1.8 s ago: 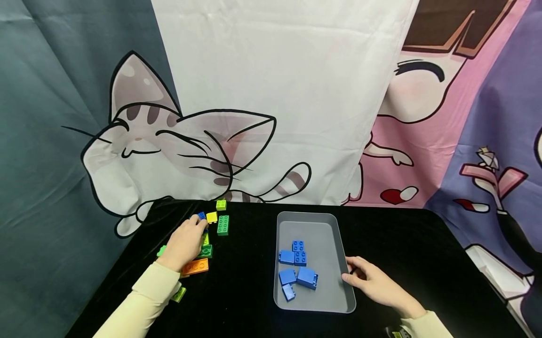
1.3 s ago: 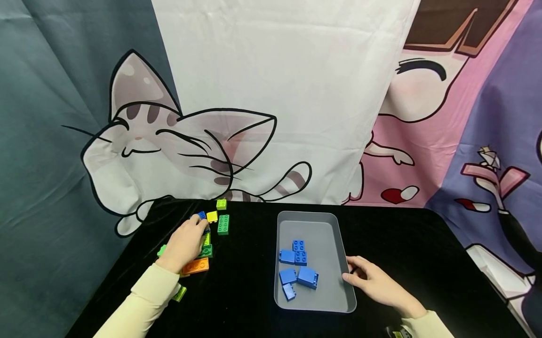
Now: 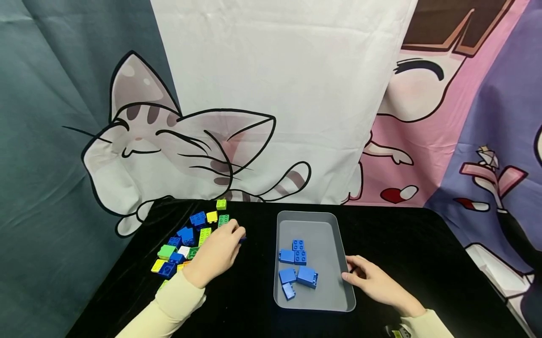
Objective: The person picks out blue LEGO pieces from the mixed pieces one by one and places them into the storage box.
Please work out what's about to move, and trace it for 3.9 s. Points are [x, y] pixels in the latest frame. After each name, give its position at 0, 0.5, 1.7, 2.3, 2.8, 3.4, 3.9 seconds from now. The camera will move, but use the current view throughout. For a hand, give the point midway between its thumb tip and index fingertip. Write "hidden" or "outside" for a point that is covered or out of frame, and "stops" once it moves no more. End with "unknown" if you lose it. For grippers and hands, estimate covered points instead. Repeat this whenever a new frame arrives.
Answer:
blue star-shaped piece: [242, 238] [255, 248] [257, 249] [262, 248] [273, 250] [286, 256] [287, 263]
left hand: [240, 242] [247, 241] [257, 250] [262, 248] [273, 250] [287, 256] [295, 262]

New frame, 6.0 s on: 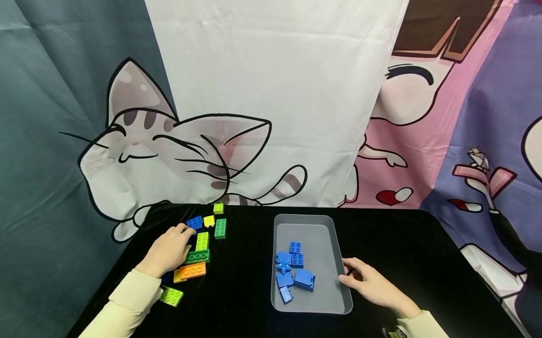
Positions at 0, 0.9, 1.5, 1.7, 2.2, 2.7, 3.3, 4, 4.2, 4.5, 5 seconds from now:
chunky blue brick: hidden [186, 241] [197, 237] [207, 234] [233, 236] [256, 245] [280, 255] [293, 256] [298, 259] stops
left hand: [190, 241] [185, 242] [197, 237] [208, 236] [234, 236] [258, 244] [283, 254] [296, 265] [287, 262] [277, 260] [248, 247]

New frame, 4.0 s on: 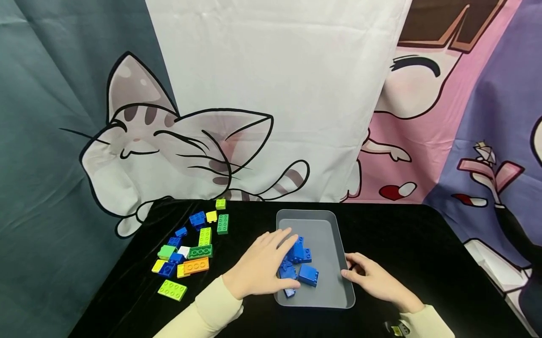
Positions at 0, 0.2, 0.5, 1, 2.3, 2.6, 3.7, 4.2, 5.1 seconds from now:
small blue square brick: [200, 226] [200, 226] [200, 226] [200, 226] hidden hidden [209, 226] [239, 232] [277, 246]
left hand: [298, 261] [290, 258] [279, 256] [251, 243] [202, 223] [197, 226] [207, 225] [238, 230] [278, 245]

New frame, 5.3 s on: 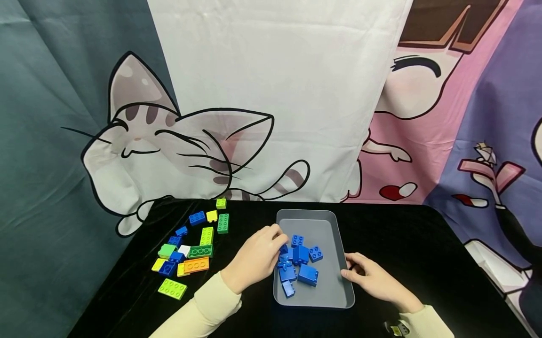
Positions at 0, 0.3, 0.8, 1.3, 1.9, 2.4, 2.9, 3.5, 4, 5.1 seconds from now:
blue six-stud brick: [197, 218] [197, 218] [197, 218] [197, 218] [197, 218] [197, 218] [197, 218] [199, 218] [198, 218] [238, 215]
left hand: [284, 247] [293, 250] [291, 254] [268, 246] [239, 231] [215, 221] [201, 219] [195, 221] [192, 221] [235, 217]

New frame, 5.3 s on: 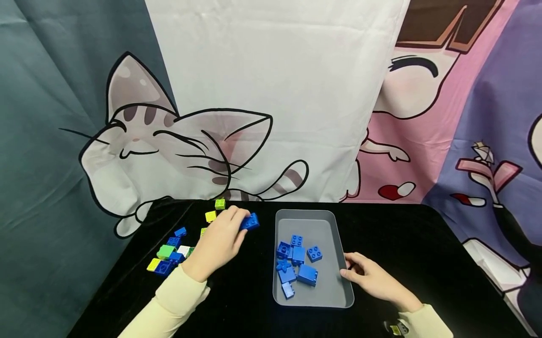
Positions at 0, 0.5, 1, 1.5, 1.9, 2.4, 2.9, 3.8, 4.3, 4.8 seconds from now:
blue six-stud brick: [249, 222] [274, 238] [291, 247] [294, 259] [288, 271] stops
left hand: [247, 222] [273, 238] [290, 248] [297, 256] [288, 259] [257, 246] [210, 246] [181, 262] [173, 262] [180, 252]

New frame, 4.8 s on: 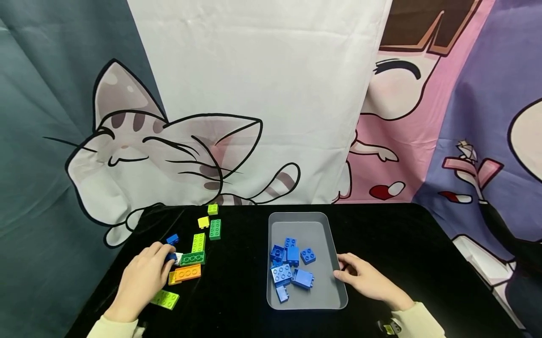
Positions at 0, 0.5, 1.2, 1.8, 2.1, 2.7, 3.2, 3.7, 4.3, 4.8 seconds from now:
blue brick: [171, 257] [215, 254] [271, 267] [288, 266] [293, 264] [301, 275] stops
left hand: [172, 259] [218, 254] [272, 269] [290, 269] [295, 265] [290, 268] [251, 265] [212, 265] [170, 274] [158, 282]

